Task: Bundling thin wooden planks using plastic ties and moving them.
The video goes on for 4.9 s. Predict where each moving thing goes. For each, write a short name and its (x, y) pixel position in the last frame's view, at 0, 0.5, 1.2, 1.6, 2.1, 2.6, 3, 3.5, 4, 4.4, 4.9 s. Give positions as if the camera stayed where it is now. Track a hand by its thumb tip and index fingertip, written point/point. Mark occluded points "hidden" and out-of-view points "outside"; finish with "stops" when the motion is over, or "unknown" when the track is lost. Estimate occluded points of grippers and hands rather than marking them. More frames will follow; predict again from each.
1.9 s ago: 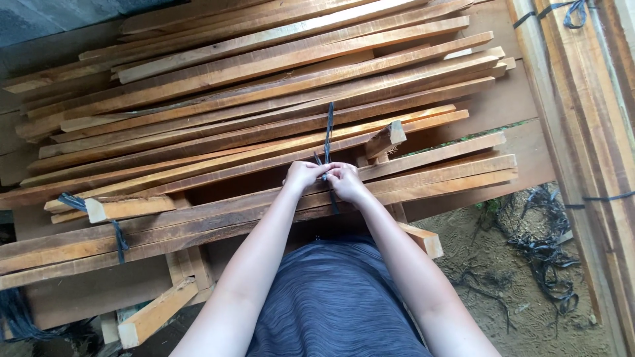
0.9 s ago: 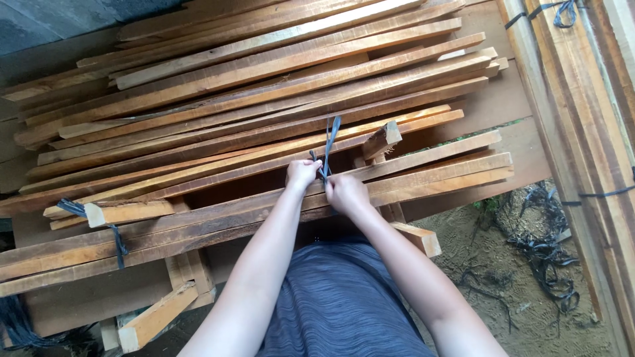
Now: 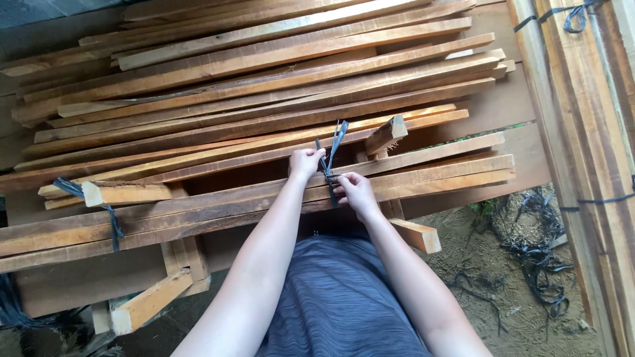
bundle of thin wooden planks with dark plastic ties: (246, 206) (246, 206) (246, 206) (246, 206) (246, 206) (246, 206) (246, 211) (252, 225) (258, 230) (261, 228) (256, 230)
left hand: (326, 152)/(323, 156) (324, 151)/(322, 157) (328, 149)/(326, 152) (328, 158)/(324, 156) (325, 168)/(327, 168) (304, 163)/(301, 162) (267, 212)/(249, 193) (263, 241)/(238, 207) (248, 238)/(247, 217) (247, 242)/(249, 222) (247, 244)/(247, 216)
right hand: (339, 178)/(337, 178) (341, 175)/(338, 176) (337, 188)/(337, 184) (330, 154)/(329, 157) (320, 146)/(320, 153) (312, 128)/(312, 130) (283, 209)/(300, 184) (291, 236)/(298, 196) (305, 237)/(304, 207) (309, 238)/(307, 210) (307, 238)/(309, 209)

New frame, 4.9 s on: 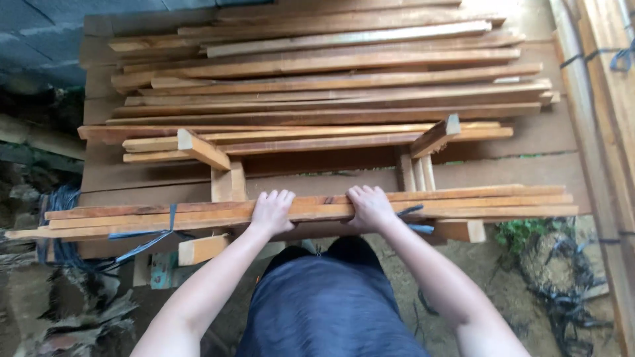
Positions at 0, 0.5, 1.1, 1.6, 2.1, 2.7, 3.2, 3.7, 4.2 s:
bundle of thin wooden planks with dark plastic ties: (298, 212) (312, 214) (318, 218) (316, 217) (291, 218) (273, 215) (277, 214) (289, 225) (304, 230)
left hand: (287, 225)/(291, 197) (341, 198)/(325, 194) (422, 186)/(400, 198) (409, 202)/(400, 193) (260, 224)/(267, 239) (216, 202)/(243, 210) (220, 203)/(243, 216) (292, 203)/(286, 191) (301, 230)/(289, 225)
right hand: (347, 224)/(352, 197) (367, 211)/(376, 205) (421, 189)/(392, 195) (415, 198)/(388, 207) (267, 206)/(270, 198) (225, 215)/(251, 216) (231, 213)/(245, 211) (325, 227)/(338, 209) (329, 228)/(340, 217)

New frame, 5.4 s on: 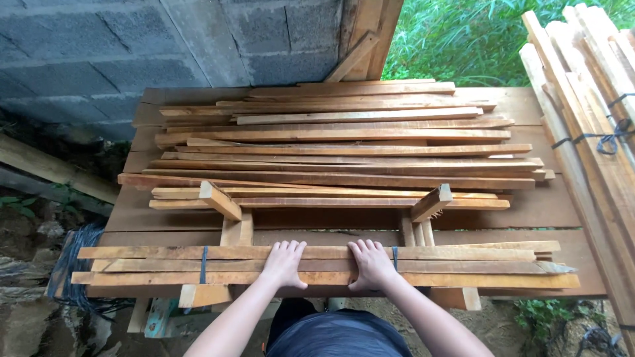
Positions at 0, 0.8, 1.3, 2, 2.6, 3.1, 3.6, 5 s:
bundle of thin wooden planks with dark plastic ties: (319, 268) (317, 271) (319, 273) (322, 274) (312, 274) (296, 268) (274, 258) (264, 260)
left hand: (303, 289)/(303, 243) (301, 294)/(301, 247) (388, 247)/(378, 240) (384, 267)/(381, 247) (284, 290)/(293, 247) (298, 290)/(289, 246) (130, 259)/(99, 277) (155, 257)/(139, 265)
right hand: (352, 290)/(350, 243) (346, 292)/(346, 246) (409, 277)/(398, 286) (397, 272)/(389, 292) (301, 264)/(316, 256) (292, 259)/(300, 249) (176, 243)/(193, 235) (251, 242)/(251, 239)

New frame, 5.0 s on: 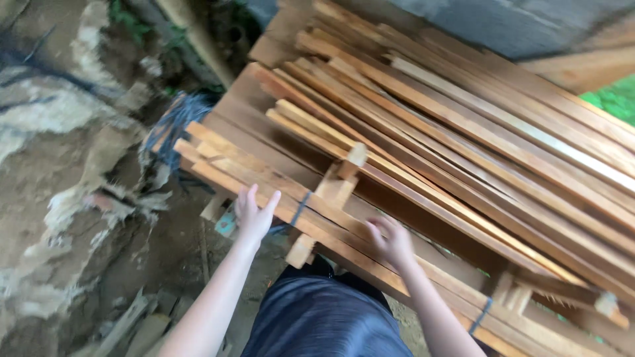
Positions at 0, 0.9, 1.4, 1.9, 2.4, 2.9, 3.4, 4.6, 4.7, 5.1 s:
bundle of thin wooden planks with dark plastic ties: (377, 256) (399, 283) (396, 296) (395, 298) (412, 307) (414, 315) (404, 307) (385, 292) (383, 288) (382, 285)
left hand: (281, 192)/(257, 184) (397, 293)/(395, 257) (376, 301)/(393, 271) (371, 298)/(392, 273) (455, 321)/(434, 299) (490, 348)/(459, 321) (477, 356)/(459, 317) (356, 252)/(336, 259) (347, 247)/(346, 251) (342, 246)/(348, 249)
right hand: (367, 226)/(367, 221) (424, 315)/(444, 298) (425, 335)/(447, 307) (428, 341)/(446, 314) outside outside/(502, 351) outside/(487, 337) (372, 287)/(375, 265) (371, 282)/(372, 262) (372, 278)/(374, 261)

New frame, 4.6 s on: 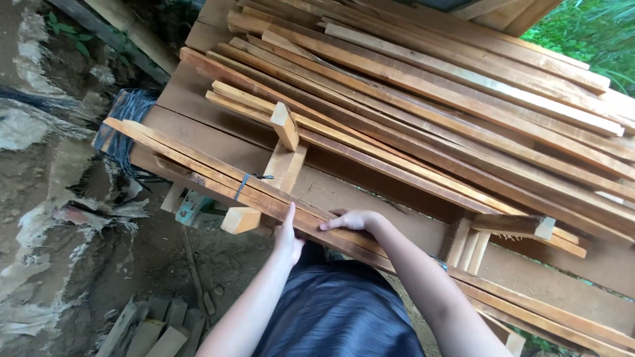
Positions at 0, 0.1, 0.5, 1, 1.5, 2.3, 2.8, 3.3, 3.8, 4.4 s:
bundle of thin wooden planks with dark plastic ties: (337, 234) (338, 233) (339, 231) (338, 238) (343, 229) (354, 243) (357, 242) (355, 245) (350, 239) (352, 228)
left hand: (298, 196)/(290, 212) (294, 196)/(300, 205) (292, 198)/(306, 205) (289, 205)/(303, 209) (290, 203)/(302, 209) (345, 251)/(344, 238) (343, 254)/(367, 222) (343, 266)/(366, 220) (330, 252)/(352, 212) (297, 220)/(283, 229)
right hand: (321, 229)/(332, 215) (323, 226)/(331, 213) (326, 224)/(334, 213) (358, 249)/(368, 232) (357, 256)/(374, 219) (389, 284)/(417, 243) (404, 289)/(422, 247) (385, 290)/(411, 245) (380, 276)/(400, 236) (380, 262)/(395, 237)

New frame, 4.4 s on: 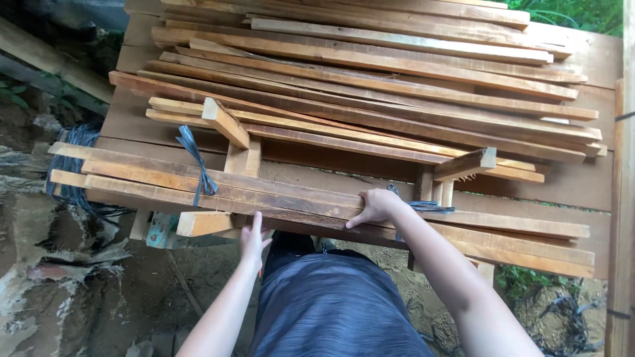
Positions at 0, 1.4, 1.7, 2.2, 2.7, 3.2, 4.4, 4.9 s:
bundle of thin wooden planks with dark plastic ties: (316, 206) (333, 197) (369, 223) (527, 264) outside outside outside outside
left hand: (258, 211)/(251, 226) (259, 184)/(276, 187) (288, 188)/(307, 193) (486, 202)/(450, 204) outside/(601, 218) outside outside outside
right hand: (348, 230)/(360, 204) (367, 217)/(388, 191) (416, 247)/(442, 219) (595, 321)/(607, 295) outside outside outside outside

